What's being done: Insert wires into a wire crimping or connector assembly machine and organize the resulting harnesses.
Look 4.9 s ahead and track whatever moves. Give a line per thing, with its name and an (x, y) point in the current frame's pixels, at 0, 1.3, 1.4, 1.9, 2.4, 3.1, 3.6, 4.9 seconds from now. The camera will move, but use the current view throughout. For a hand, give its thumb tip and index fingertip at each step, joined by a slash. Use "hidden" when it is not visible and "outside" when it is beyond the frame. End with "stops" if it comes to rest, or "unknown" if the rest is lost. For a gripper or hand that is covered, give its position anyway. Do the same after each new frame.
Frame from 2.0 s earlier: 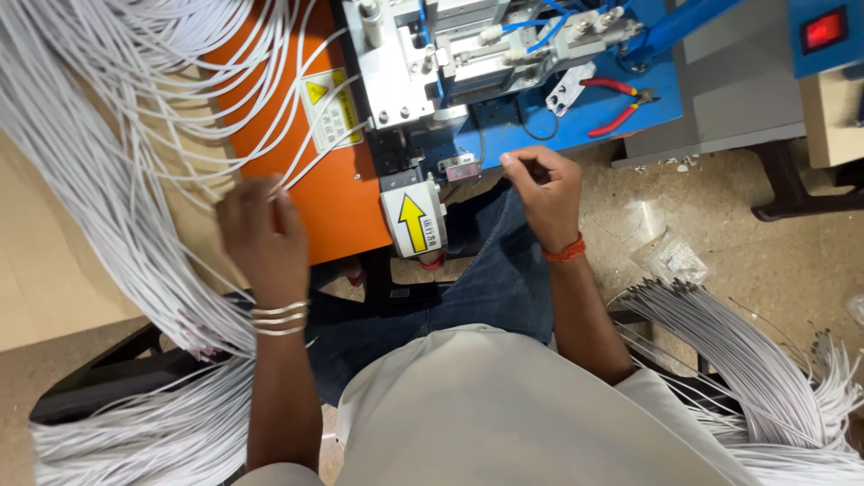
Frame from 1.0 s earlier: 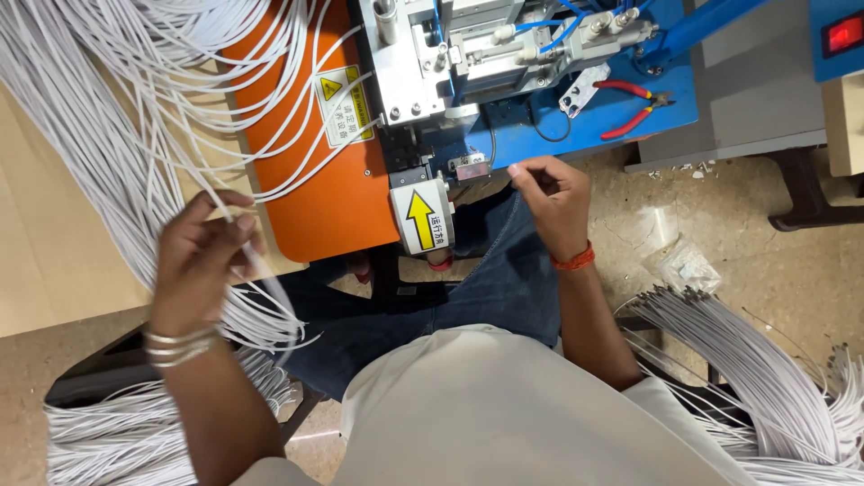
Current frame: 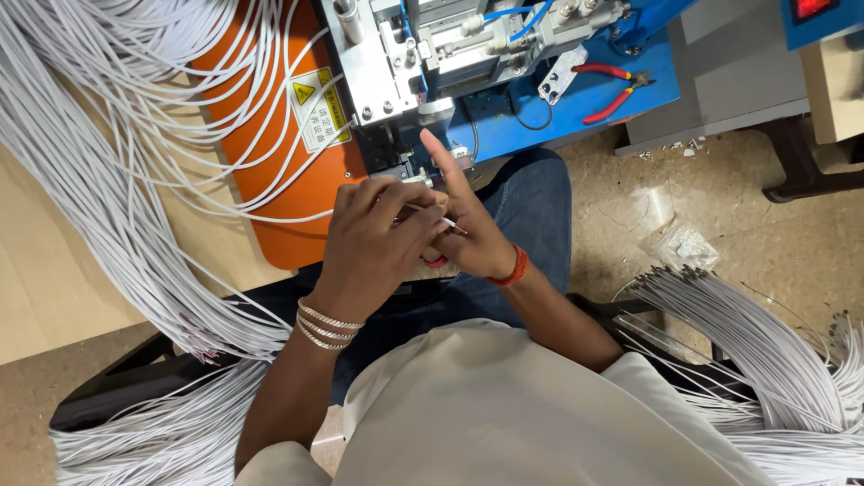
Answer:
white cable: (286, 220) (289, 238) (289, 238) (290, 239) (289, 237) (290, 240) (288, 243) (282, 245)
left hand: (442, 230)/(438, 212) (422, 219)/(415, 210) (422, 218)/(414, 210) (421, 208)/(412, 203) (411, 200)/(415, 203) (407, 202)/(411, 202) (405, 203)/(404, 201) (393, 192)/(400, 166)
right hand: (426, 232)/(434, 137) (437, 207)/(432, 196) (437, 207)/(431, 195) (433, 190)/(428, 188) (428, 189)/(430, 182) (424, 185)/(423, 174) (422, 184)/(416, 182) (420, 164)/(417, 158)

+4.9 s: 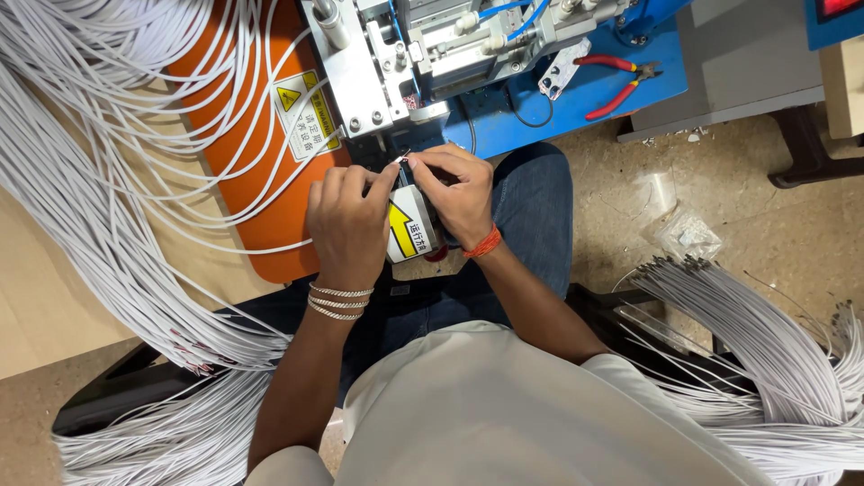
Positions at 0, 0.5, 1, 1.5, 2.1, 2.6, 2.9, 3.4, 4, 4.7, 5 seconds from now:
white cable: (273, 250) (263, 236) (252, 231) (240, 239) (236, 241) (236, 239) (235, 241) (225, 229) (245, 195) stops
left hand: (386, 192)/(393, 165) (375, 169)/(382, 147) (360, 179)/(367, 154) (364, 181)/(370, 157) (363, 183)/(367, 158) (359, 182)/(368, 159) (356, 174)/(356, 158) (306, 185)/(309, 178) (241, 202)/(226, 198) (154, 246)/(134, 254) (106, 234)/(95, 228)
right hand: (414, 161)/(411, 155) (408, 148)/(407, 151) (407, 140)/(407, 134) (404, 145)/(412, 135) (409, 143)/(409, 135) (407, 140)/(409, 139) (409, 140)/(411, 141) (412, 143)/(410, 147) (466, 138)/(463, 141) stops

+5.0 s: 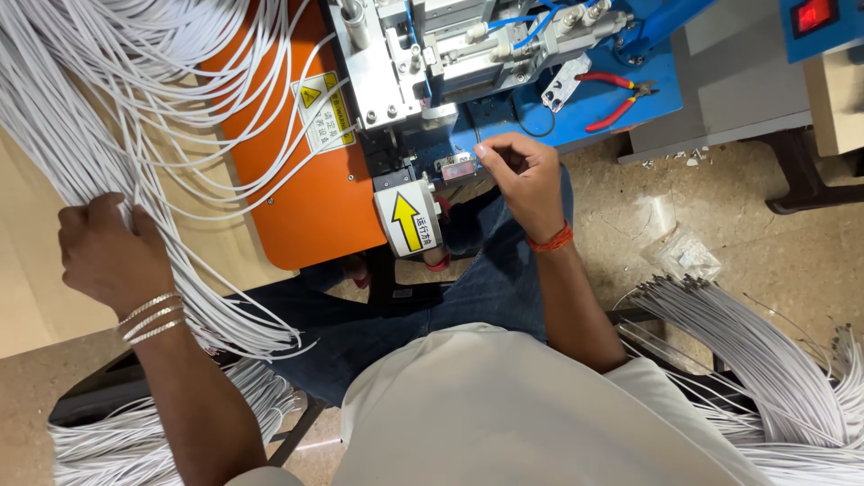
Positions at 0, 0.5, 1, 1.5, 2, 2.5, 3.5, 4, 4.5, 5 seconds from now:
white cable: (127, 209) (92, 202) (98, 208) (193, 316) (307, 206) (294, 227) (302, 239) stops
left hand: (134, 228)/(125, 222) (82, 198)/(72, 196) (94, 211)/(88, 205) (155, 289)/(155, 263) (350, 216)/(375, 218) (435, 204)/(425, 194) (437, 213)/(429, 202) (424, 200)/(418, 188) (415, 194)/(416, 174) (408, 194)/(414, 168)
right hand: (481, 148)/(478, 152) (481, 153)/(478, 154) (481, 157)/(478, 160) (476, 167)/(472, 167) (433, 186)/(414, 185) (435, 206)/(425, 201) (442, 194)/(437, 195) (438, 190)/(436, 179) (443, 172)/(442, 168) (432, 171)/(429, 162)

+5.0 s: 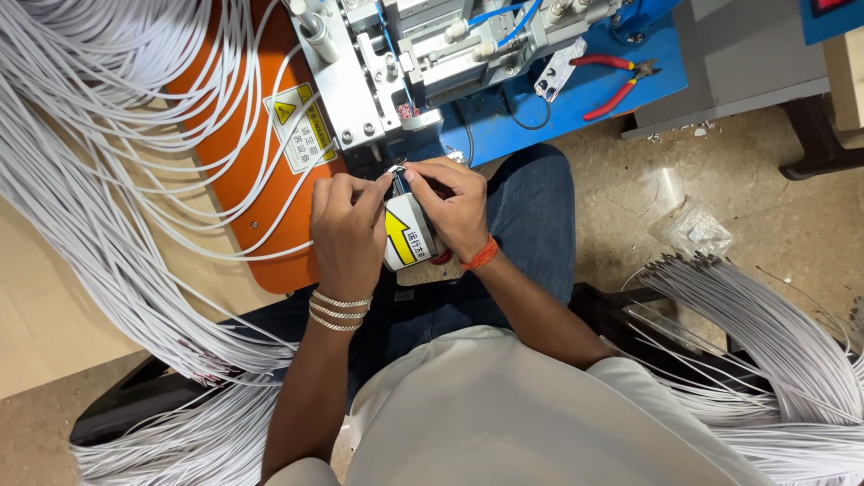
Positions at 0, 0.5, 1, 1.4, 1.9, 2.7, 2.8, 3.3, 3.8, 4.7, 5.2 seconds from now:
white cable: (274, 255) (268, 253) (269, 251) (240, 248) (239, 252) (238, 253) (239, 252) (239, 249) (233, 239) (268, 203) (268, 203)
white cable: hidden hidden hidden hidden hidden hidden hidden hidden hidden (178, 282) (249, 261)
left hand: (386, 199)/(390, 172) (381, 197)/(385, 166) (376, 194)/(383, 167) (347, 199)/(354, 181) (337, 201)/(342, 187) (336, 204)/(341, 188) (336, 203)/(339, 187) (335, 200)/(336, 184) (305, 208)/(307, 212) (204, 271)/(171, 284) (211, 250)/(225, 238)
right hand: (409, 173)/(406, 163) (410, 167)/(407, 165) (410, 164)/(408, 166) (413, 158)/(413, 150) (404, 160)/(405, 151) (408, 159)/(408, 159) (408, 158)/(409, 160) (408, 159)/(407, 162) (452, 149)/(451, 149) (476, 154)/(475, 158) (461, 172)/(458, 173)

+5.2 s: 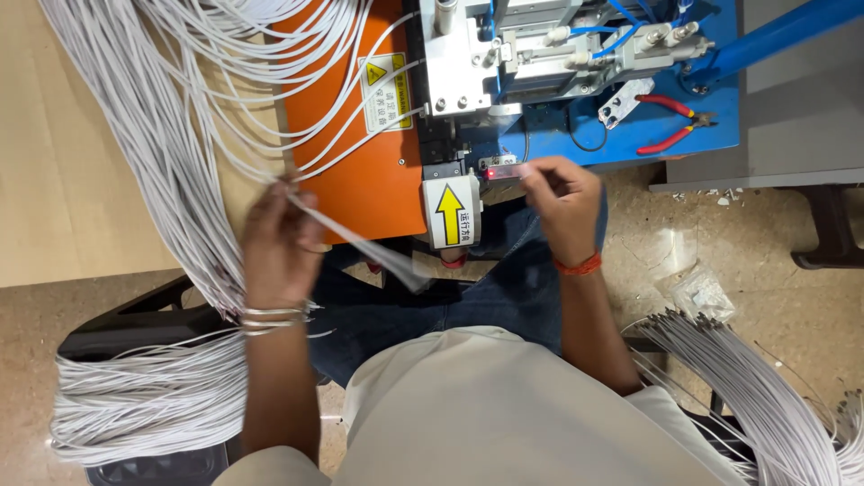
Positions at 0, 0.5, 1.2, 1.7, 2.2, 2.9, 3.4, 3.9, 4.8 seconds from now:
white cable: (308, 209) (348, 154) (344, 175) (340, 195) (337, 201) (330, 216) (321, 209) (307, 194) (306, 191)
left hand: (277, 190)/(292, 182) (417, 199)/(423, 209) (483, 206)/(471, 198) (477, 203)/(462, 197) (476, 204)/(461, 198) (446, 180)/(457, 161) (439, 174)/(448, 148) (407, 174)/(420, 153) (406, 172)/(421, 150)
right hand: (522, 169)/(519, 170) (469, 188)/(448, 191) (488, 194)/(483, 184) (482, 194)/(482, 184) (480, 190)/(482, 189) (471, 167)/(471, 155) (467, 151)/(463, 152) (469, 142)/(470, 134) (471, 137)/(471, 133)

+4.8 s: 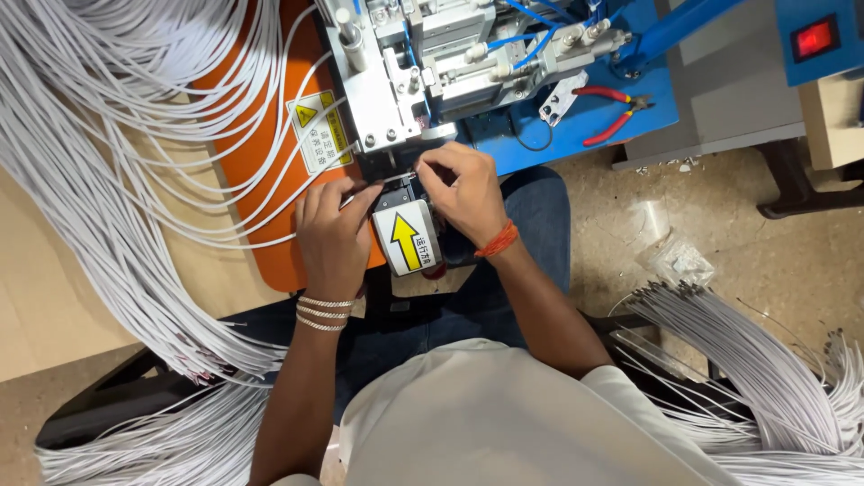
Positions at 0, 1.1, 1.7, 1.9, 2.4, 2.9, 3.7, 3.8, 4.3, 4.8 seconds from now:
white cable: (267, 243) (293, 199) stops
white cable: hidden hidden (135, 250) (135, 248) (282, 264) (302, 262) (277, 284) stops
left hand: (364, 207)/(375, 185) (294, 224)/(301, 223) (161, 243)/(119, 240) (141, 246)/(120, 255) (271, 249)/(291, 244) (268, 247)/(293, 237) (430, 240)/(419, 231) (433, 243)/(423, 234) (432, 252)/(431, 245) (435, 266)/(435, 256)
right hand: (421, 164)/(421, 160) (469, 163)/(466, 163) (486, 169)/(483, 173) (487, 171)/(483, 175) (462, 199)/(455, 197) (496, 207)/(468, 182) (444, 225)/(436, 215) (442, 223)/(435, 214) (442, 230)/(436, 228) (439, 245)/(438, 245)

